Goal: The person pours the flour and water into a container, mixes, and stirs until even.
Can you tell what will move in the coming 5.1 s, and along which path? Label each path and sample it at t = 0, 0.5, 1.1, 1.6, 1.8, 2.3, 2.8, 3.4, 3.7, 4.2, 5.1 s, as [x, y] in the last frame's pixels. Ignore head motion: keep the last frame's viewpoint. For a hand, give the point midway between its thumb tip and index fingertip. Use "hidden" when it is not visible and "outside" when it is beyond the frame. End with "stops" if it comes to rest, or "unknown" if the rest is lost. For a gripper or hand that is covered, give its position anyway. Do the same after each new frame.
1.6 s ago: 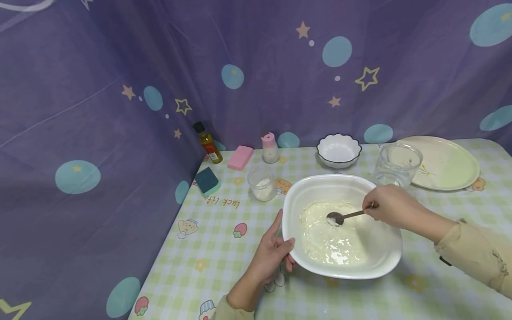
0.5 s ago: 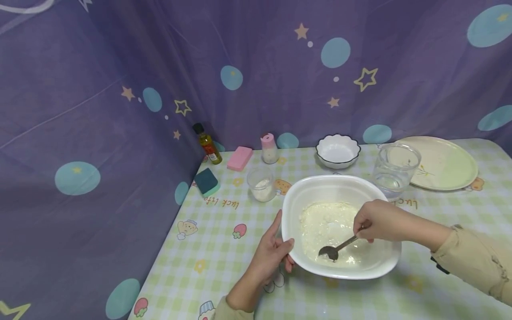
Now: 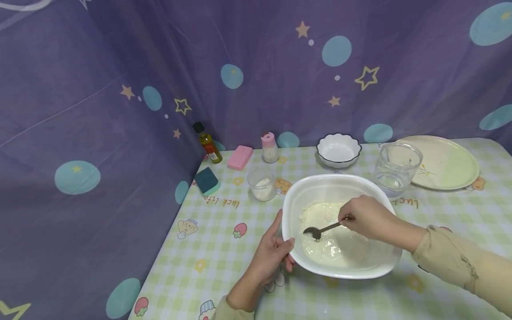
brown long-handled spoon: [329, 228] [344, 212] [370, 207] [377, 226] [372, 235] [343, 231] [328, 218] [342, 204] [359, 203] [376, 215] [350, 242]
right hand: [336, 224] [353, 211] [383, 204] [382, 219] [378, 228] [351, 227] [337, 216] [354, 203] [369, 201] [384, 213] [360, 236]

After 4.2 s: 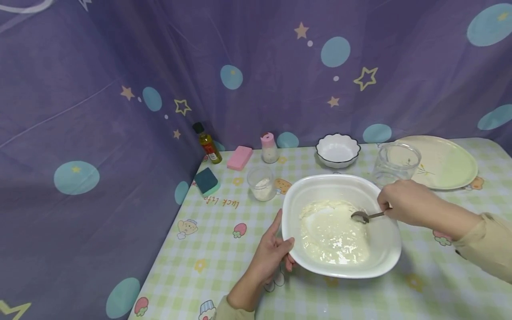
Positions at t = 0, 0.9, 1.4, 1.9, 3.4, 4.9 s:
brown long-handled spoon: [374, 215] [349, 242] [330, 228] [330, 211] [335, 220] [371, 240]
right hand: [383, 213] [359, 236] [340, 225] [341, 211] [347, 218] [379, 232]

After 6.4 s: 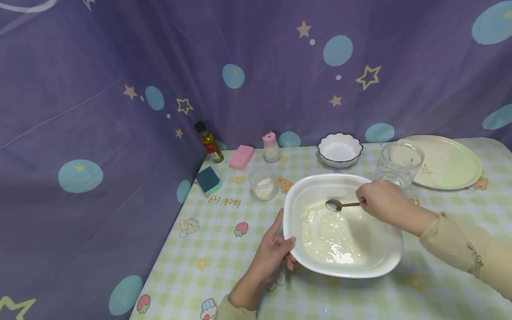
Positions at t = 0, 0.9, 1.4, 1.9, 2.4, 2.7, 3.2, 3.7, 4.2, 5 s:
brown long-handled spoon: [349, 204] [376, 231] [348, 237] [342, 214] [361, 205] [374, 212] [377, 234] [349, 244] [331, 229] [345, 202]
right hand: [361, 205] [383, 225] [360, 232] [353, 214] [371, 205] [383, 210] [386, 227] [358, 237] [340, 226] [357, 202]

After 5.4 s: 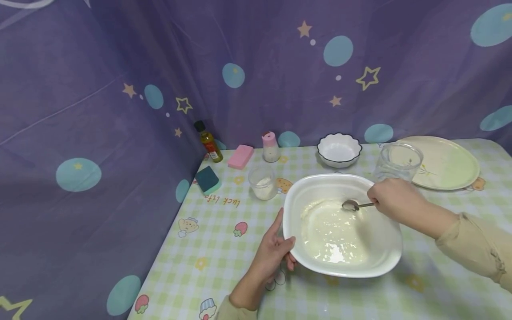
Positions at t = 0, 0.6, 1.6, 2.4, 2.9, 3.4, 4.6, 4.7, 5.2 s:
brown long-handled spoon: [364, 205] [378, 222] [336, 221] [357, 205] [373, 215] [357, 231] [353, 208] [357, 207] [371, 205]
right hand: [376, 202] [383, 219] [343, 219] [362, 205] [378, 211] [363, 223] [362, 210] [366, 209] [381, 210]

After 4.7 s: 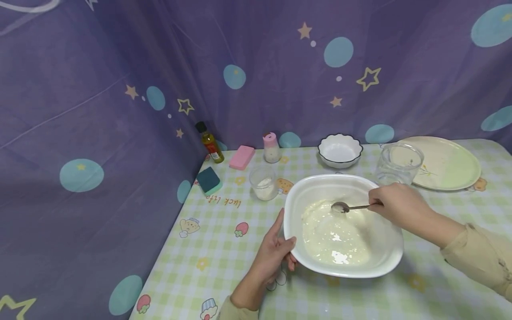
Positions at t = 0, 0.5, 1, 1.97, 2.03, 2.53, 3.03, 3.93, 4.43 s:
brown long-handled spoon: [358, 207] [371, 205] [375, 207] [381, 211] [380, 211] [381, 207] [382, 210] stops
right hand: [366, 210] [382, 210] [386, 213] [387, 214] [383, 214] [384, 209] [388, 207] [400, 219] [399, 225]

